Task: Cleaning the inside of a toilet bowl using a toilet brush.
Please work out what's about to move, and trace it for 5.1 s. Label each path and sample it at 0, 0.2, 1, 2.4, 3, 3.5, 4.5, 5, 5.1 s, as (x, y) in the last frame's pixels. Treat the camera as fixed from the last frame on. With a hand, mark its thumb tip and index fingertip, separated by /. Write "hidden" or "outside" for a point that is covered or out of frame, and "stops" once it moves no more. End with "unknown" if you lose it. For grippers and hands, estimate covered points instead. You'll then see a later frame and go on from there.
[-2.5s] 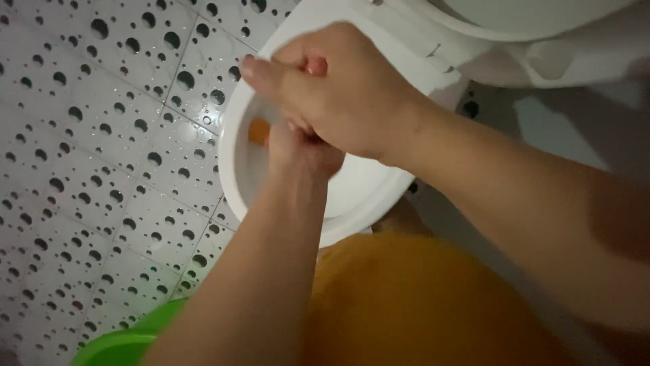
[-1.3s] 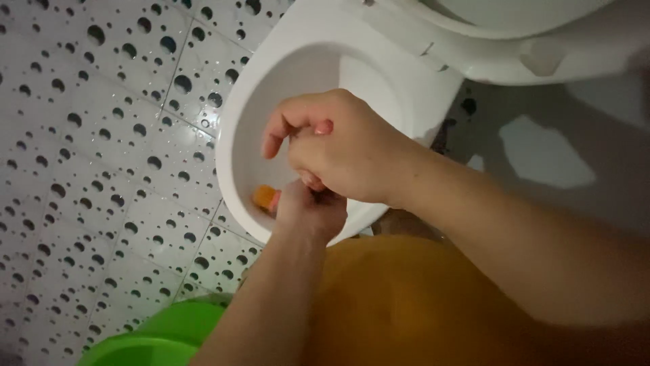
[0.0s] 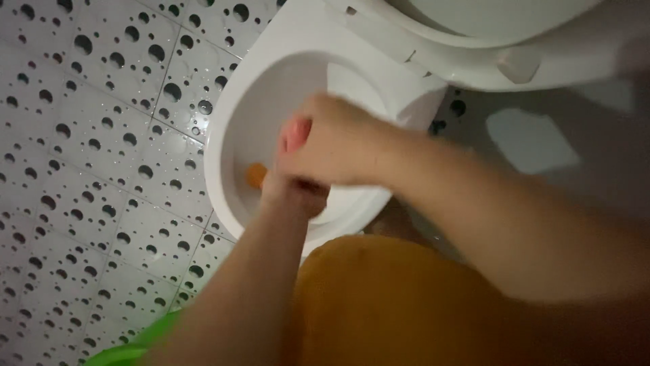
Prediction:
pink toilet brush with orange bristles: (278, 163) (292, 110) (283, 120) (311, 98) (352, 117) (363, 134) (300, 102) (329, 83) (330, 77)
left hand: (286, 129)/(296, 123) (285, 109)/(295, 104) (296, 98)/(305, 95) (293, 114)/(305, 112) (295, 113)/(307, 112) (294, 112)/(307, 112) (298, 107)/(312, 108) (302, 104)/(318, 106) (303, 103)/(318, 106)
right hand: (286, 167)/(304, 168) (305, 125)/(312, 115) (276, 156)/(288, 166) (314, 135)/(311, 125) (328, 143)/(332, 133) (339, 174)/(336, 167) (302, 103)/(310, 96) (305, 94)/(322, 85) (312, 89)/(327, 77)

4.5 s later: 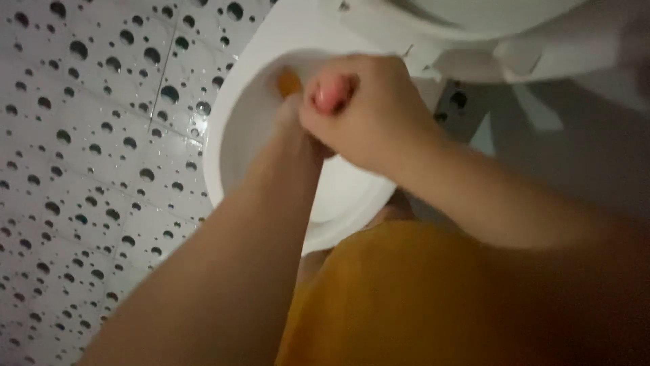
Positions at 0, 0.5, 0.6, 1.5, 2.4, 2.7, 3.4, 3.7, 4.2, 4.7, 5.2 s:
pink toilet brush with orange bristles: (307, 102) (336, 83) (338, 77) (336, 111) (346, 114) (347, 132) (357, 138) (359, 121) (366, 138) (374, 148) (369, 140)
left hand: (304, 105)/(319, 107) (309, 102)/(325, 105) (309, 101)/(325, 105) (326, 76)/(348, 84) (345, 88)/(368, 100) (348, 115)/(364, 131) (371, 124)/(391, 134) (372, 105)/(395, 114) (374, 134)/(388, 145) (377, 130)/(393, 144) (391, 127)/(409, 141)
right hand: (308, 105)/(317, 97) (311, 96)/(330, 87) (319, 91)/(335, 79) (305, 144)/(308, 132) (297, 148)/(303, 138) (296, 167)/(309, 154) (307, 173)/(319, 169) (318, 137)/(337, 132) (317, 178)/(325, 168) (332, 187)/(339, 174) (334, 177)/(345, 171)

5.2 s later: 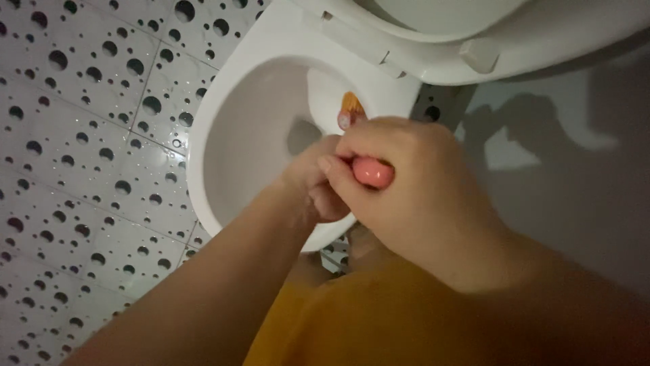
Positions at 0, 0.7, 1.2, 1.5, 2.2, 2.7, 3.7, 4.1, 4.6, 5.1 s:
pink toilet brush with orange bristles: (355, 139) (305, 132) (294, 121) (281, 119) (267, 139) (264, 137) (281, 184) (280, 194) (275, 175) (278, 203)
left hand: (374, 131)/(390, 143) (309, 132)/(322, 135) (305, 132)/(319, 135) (304, 139)/(318, 142) (290, 121)/(307, 111) (300, 124)/(314, 122) (298, 144)/(315, 140) (284, 156)/(297, 154) (284, 177)/(296, 176) (287, 181)/(298, 181)
right hand: (325, 168)/(334, 164) (281, 166)/(283, 160) (284, 161)/(283, 156) (271, 159)/(273, 157) (284, 136)/(297, 129) (284, 142)/(287, 135) (306, 194)/(302, 193) (288, 231)/(288, 227) (268, 211)/(268, 208) (281, 247)/(281, 242)

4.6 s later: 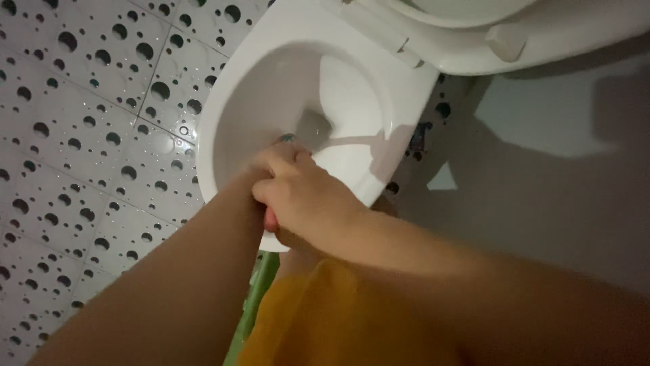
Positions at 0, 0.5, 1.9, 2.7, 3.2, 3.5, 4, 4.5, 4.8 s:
pink toilet brush with orange bristles: (278, 175) (281, 204) (304, 195) (317, 231) (316, 208) (323, 223) (332, 217) (342, 208) (336, 174)
left hand: (287, 177)/(299, 176) (290, 181)/(301, 181) (316, 174)/(324, 177) (323, 174)/(330, 178) (319, 166)/(329, 174) (304, 168)/(314, 177) (304, 166)/(315, 178) (341, 147)/(356, 168) (348, 142)/(365, 166)
right hand: (271, 211)/(271, 209) (284, 247)/(283, 243) (306, 251)/(311, 240) (343, 296)/(334, 284) (333, 267)/(329, 260) (340, 280)/(340, 264) (347, 290)/(344, 270) (347, 285)/(351, 250) (359, 228)/(326, 217)

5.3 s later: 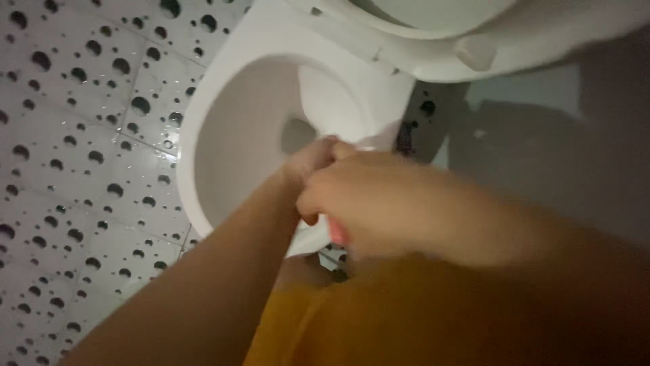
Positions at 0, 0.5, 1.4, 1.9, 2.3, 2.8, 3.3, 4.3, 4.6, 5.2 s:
pink toilet brush with orange bristles: (331, 183) (325, 180) (336, 164) (326, 141) (314, 131) (291, 119) (283, 119) (318, 117) (328, 124) (375, 149)
left hand: (341, 151)/(351, 159) (319, 140)/(339, 144) (355, 163)/(374, 168) (327, 130)/(351, 134) (324, 122)/(342, 128) (287, 113)/(305, 113) (284, 118)/(298, 121) (337, 91)/(364, 98) (349, 119)/(369, 131) (350, 122)/(368, 120)
right hand: (348, 232)/(321, 230) (314, 207)/(304, 192) (320, 206)/(321, 195) (317, 175)/(315, 161) (305, 175)/(305, 157) (266, 160)/(259, 152) (277, 166)/(264, 161) (308, 139)/(307, 129) (318, 172)/(306, 155) (371, 147)/(373, 132)

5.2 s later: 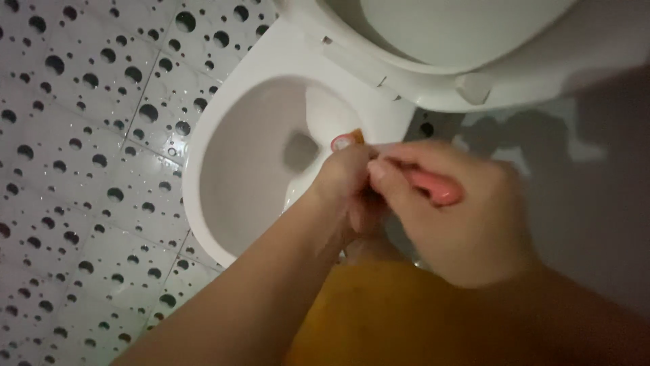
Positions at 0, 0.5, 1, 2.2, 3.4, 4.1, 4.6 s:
pink toilet brush with orange bristles: (378, 167) (377, 178) (361, 194) (334, 152) (315, 146) (356, 140) (313, 218)
left hand: (354, 136)/(371, 134) (385, 162)/(399, 163) (368, 182)/(382, 191) (336, 127)/(351, 135) (328, 121)/(333, 120) (398, 126)/(399, 130) (326, 195)/(330, 202)
right hand: (377, 170)/(379, 155) (369, 192)/(370, 178) (357, 227)/(359, 200) (345, 166)/(348, 160) (338, 169)/(335, 153) (395, 181)/(386, 165) (346, 231)/(330, 221)

